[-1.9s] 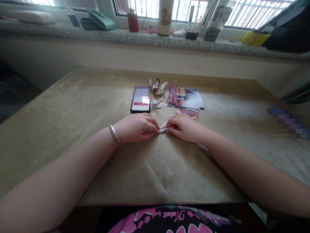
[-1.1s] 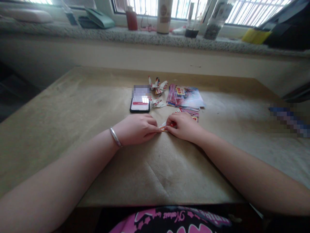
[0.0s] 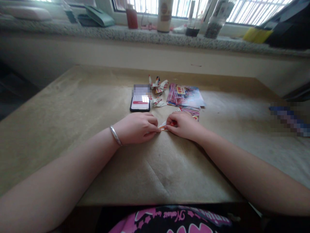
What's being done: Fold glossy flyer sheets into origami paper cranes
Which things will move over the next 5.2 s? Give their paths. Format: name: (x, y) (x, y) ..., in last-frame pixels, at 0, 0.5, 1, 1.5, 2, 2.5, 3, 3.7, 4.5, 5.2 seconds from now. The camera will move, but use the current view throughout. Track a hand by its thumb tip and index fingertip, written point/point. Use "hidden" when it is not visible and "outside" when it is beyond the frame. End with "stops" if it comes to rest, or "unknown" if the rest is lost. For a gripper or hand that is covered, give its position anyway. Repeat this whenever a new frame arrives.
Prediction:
colorful glossy flyer sheet: (164, 126) (163, 126) (163, 126) (163, 126) (164, 126) (165, 125) (169, 123) (174, 117) (176, 118) (180, 119)
right hand: (166, 127)/(168, 127) (166, 127)/(169, 127) (166, 127)/(169, 128) (166, 127)/(169, 127) (166, 127)/(169, 128) (169, 126)/(170, 125) (169, 125)/(171, 122) (171, 133)/(166, 131) (180, 132)/(174, 131) (189, 132)/(182, 131)

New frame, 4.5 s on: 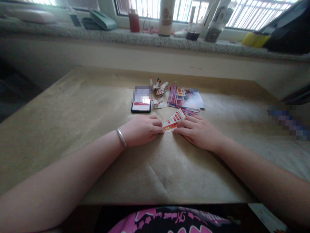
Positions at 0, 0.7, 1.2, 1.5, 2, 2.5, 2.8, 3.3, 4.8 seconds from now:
colorful glossy flyer sheet: (176, 120) (180, 120) (181, 121) (182, 121) (182, 121) (183, 121) (183, 121) (183, 122) (169, 127)
left hand: (159, 133)/(164, 134) (159, 133)/(164, 134) (157, 133)/(162, 134) (153, 133)/(160, 135) (151, 132)/(156, 136) (150, 132)/(155, 136) (157, 132)/(163, 133) (158, 134)/(161, 135) (159, 134)/(166, 128)
right hand: (180, 133)/(174, 132) (188, 133)/(182, 133) (194, 132)/(187, 133) (197, 132)/(190, 133) (201, 133)/(192, 134) (205, 133)/(197, 135) (205, 133)/(199, 135) (203, 129)/(199, 131) (182, 123)/(174, 120)

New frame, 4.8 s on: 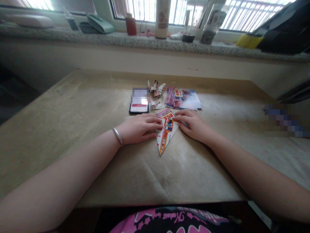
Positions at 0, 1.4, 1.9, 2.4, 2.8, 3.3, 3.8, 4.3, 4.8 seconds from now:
colorful glossy flyer sheet: (167, 128) (170, 132) (168, 129) (168, 127) (167, 125) (167, 120) stops
left hand: (157, 135)/(164, 129) (160, 134)/(169, 134) (154, 130)/(155, 129) (147, 128)/(148, 129) (148, 126)/(147, 128) (148, 124)/(145, 126) (156, 123)/(147, 121) (148, 123)/(148, 121) (145, 123)/(149, 121)
right hand: (179, 123)/(172, 120) (180, 133)/(172, 123) (181, 133)/(174, 130) (185, 139)/(182, 135) (187, 134)/(183, 136) (186, 128)/(189, 132) (175, 127)/(186, 129) (182, 131)/(189, 131) (186, 130)/(191, 131)

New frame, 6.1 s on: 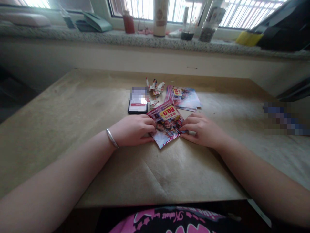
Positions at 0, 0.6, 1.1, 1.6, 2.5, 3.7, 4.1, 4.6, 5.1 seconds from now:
colorful glossy flyer sheet: (166, 123) (165, 123) (165, 122) (165, 120) (167, 119) (164, 117) stops
left hand: (155, 139)/(156, 135) (157, 135)/(159, 133) (156, 136)/(159, 135) (161, 148)/(159, 137) (160, 126)/(156, 129) (156, 123)/(151, 125) (155, 122)/(150, 124) (155, 126)/(154, 126) (156, 127)/(154, 127)
right hand: (181, 135)/(180, 133) (178, 139)/(173, 134) (176, 138)/(174, 139) (176, 134)/(175, 136) (177, 131)/(176, 133) (174, 129)/(169, 128) stops

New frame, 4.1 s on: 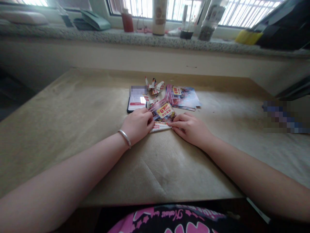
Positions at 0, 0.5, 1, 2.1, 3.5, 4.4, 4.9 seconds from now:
left hand: (154, 121)/(149, 123) (154, 125)/(153, 125) (155, 127)/(154, 127) (160, 130)/(159, 128) (162, 133)/(166, 126) (159, 133)/(163, 127) (161, 134)/(165, 126)
right hand: (173, 128)/(168, 127) (173, 128)/(168, 127) (173, 128)/(168, 126) (173, 128)/(168, 126) (182, 126)/(178, 127) (182, 127)/(175, 126) (182, 127)/(175, 126)

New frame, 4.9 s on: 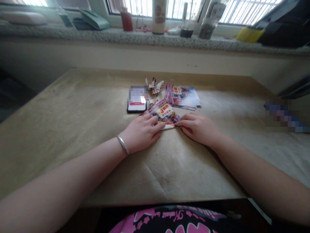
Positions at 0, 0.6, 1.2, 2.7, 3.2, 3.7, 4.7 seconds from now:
left hand: (161, 134)/(164, 126) (161, 134)/(164, 127) (161, 134)/(164, 127) (160, 134)/(164, 126) (161, 134)/(164, 127) (160, 135)/(164, 127) (151, 135)/(162, 133)
right hand: (182, 127)/(175, 126) (183, 128)/(176, 129) (189, 126)/(183, 128) (187, 128)/(180, 128) (182, 129)/(174, 130) (177, 132)/(167, 131) (177, 132)/(167, 132)

